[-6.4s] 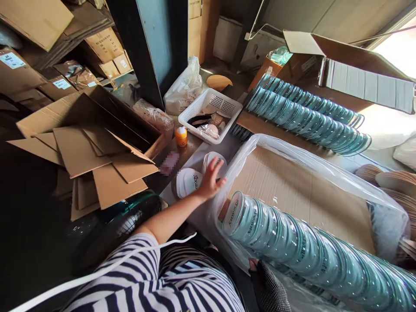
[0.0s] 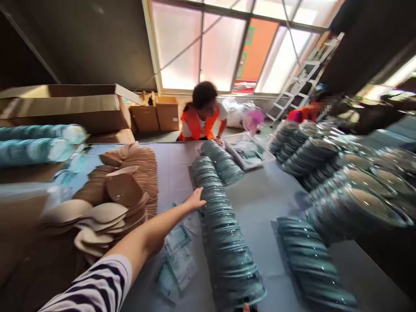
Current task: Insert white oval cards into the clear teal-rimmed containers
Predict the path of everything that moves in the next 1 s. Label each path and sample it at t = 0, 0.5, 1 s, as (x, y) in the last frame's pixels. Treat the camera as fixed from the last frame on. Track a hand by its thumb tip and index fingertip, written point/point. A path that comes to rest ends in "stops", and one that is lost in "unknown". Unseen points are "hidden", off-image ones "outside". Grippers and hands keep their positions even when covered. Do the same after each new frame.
long stack of clear teal-rimmed containers: (223, 227) (108, 216) hidden
flat brown cardboard sheet: (16, 232) (16, 232) (73, 239)
left hand: (206, 202)/(204, 188) outside outside

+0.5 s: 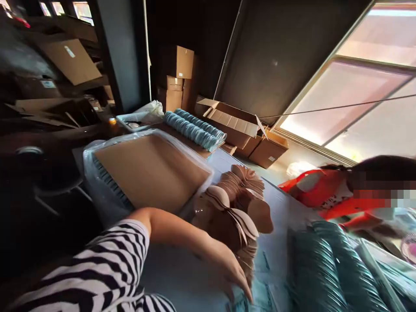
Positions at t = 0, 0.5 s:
flat brown cardboard sheet: (153, 172) (172, 194)
left hand: (233, 308)/(249, 311) (107, 166)/(115, 158)

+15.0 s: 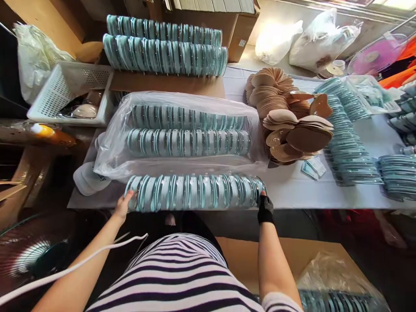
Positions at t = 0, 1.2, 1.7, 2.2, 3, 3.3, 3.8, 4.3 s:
left hand: (135, 189)/(137, 192) (134, 177)/(140, 173) unknown
right hand: (262, 192)/(256, 197) (134, 171)/(135, 169) (135, 173)/(137, 172) (138, 207)/(141, 206) (146, 173)/(151, 170) (150, 182)/(151, 181) (158, 203)/(159, 200) (164, 173)/(164, 173)

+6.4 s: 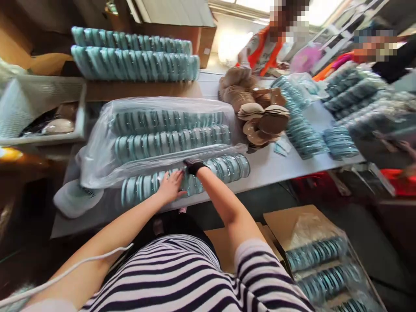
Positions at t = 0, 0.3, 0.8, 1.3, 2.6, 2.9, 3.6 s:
left hand: (186, 190)/(185, 172) (185, 189)/(183, 172) (186, 190)/(185, 172) (199, 188)/(199, 170) (212, 181)/(209, 167) (212, 181)/(208, 169) (213, 182)/(211, 168)
right hand: (187, 168)/(187, 165) (184, 169)/(184, 168) (194, 202)/(191, 201) (196, 165)/(197, 162) (212, 165)/(211, 161) (206, 166)/(207, 163) (221, 189)/(218, 188)

